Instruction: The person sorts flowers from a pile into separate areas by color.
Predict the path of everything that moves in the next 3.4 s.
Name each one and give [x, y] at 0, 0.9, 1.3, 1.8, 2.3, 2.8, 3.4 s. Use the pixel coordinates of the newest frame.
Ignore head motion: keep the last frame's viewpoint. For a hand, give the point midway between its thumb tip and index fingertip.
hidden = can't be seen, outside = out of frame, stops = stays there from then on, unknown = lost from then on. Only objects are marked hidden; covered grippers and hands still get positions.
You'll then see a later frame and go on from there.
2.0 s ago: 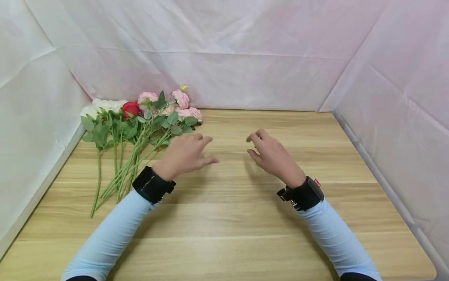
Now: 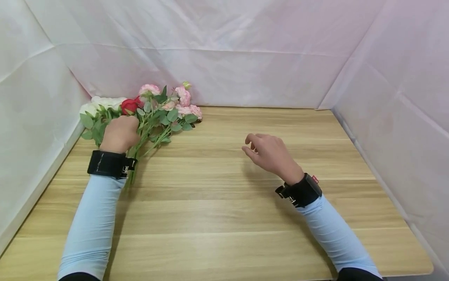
pink peony stem with green bud: [149, 118] [147, 109] [146, 107] [145, 108] [148, 108] [145, 105] [144, 102]

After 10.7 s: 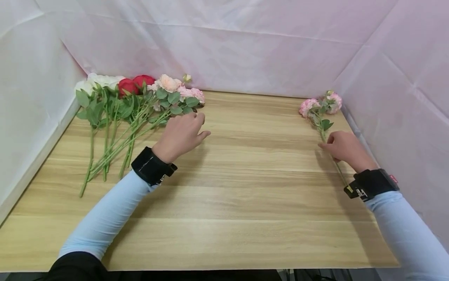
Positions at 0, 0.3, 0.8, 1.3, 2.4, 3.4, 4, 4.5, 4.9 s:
peach rose stem with bud: [149, 107] [149, 107] [149, 107] [149, 107] [145, 107] [140, 105] [138, 91] [135, 76] [142, 75]
left hand: [203, 130] [202, 128] [201, 128] [201, 131] [143, 115] [128, 113] [121, 108] [111, 99] [116, 99]
right hand: [325, 148] [291, 138] [238, 132] [236, 132] [234, 134] stops

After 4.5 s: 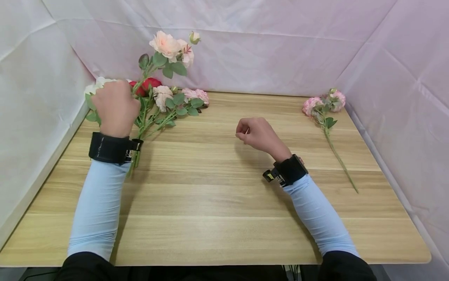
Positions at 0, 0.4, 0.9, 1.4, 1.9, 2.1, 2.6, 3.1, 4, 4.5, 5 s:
peach rose stem with bud: [143, 78] [150, 77] [187, 85] [222, 101] [237, 108] [237, 109] [243, 106] [265, 106] [280, 121] stops
left hand: [121, 101] [125, 100] [166, 101] [198, 116] [215, 125] [220, 127] [229, 130] [228, 129] stops
right hand: [237, 135] [237, 136] [232, 137] [213, 133] [221, 121] [224, 121] [233, 120] [261, 120] [282, 134] [281, 132] [280, 126]

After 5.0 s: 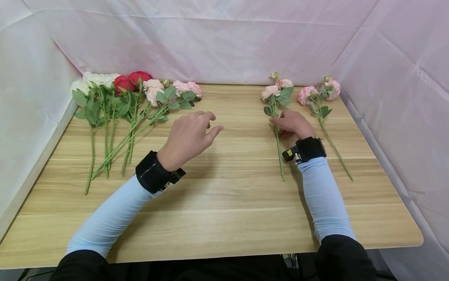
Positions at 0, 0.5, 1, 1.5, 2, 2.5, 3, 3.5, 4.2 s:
pink rose stem with broad leaves: [161, 112] [161, 112] [161, 112] [161, 112] [161, 112] [155, 113] [149, 104] [147, 81] [181, 90]
left hand: [218, 124] [216, 124] [214, 124] [182, 115] [142, 123] [140, 130] [134, 116] [128, 100] [169, 108]
right hand: [274, 118] [257, 112] [240, 126] [238, 126] [238, 127] [237, 129] [237, 131] [237, 130] [233, 130]

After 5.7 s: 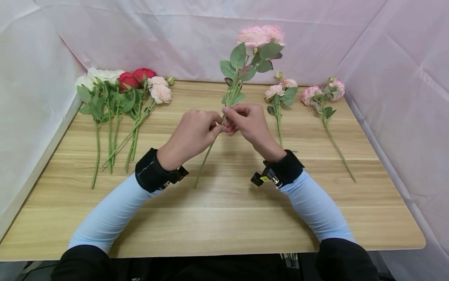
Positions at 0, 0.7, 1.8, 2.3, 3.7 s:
pink rose stem with broad leaves: [234, 92] [238, 95] [331, 103] [325, 109] [322, 109]
left hand: [224, 128] [228, 131] [221, 128] [220, 128] [214, 122]
right hand: [223, 113] [235, 114] [331, 118] [329, 121] [249, 112]

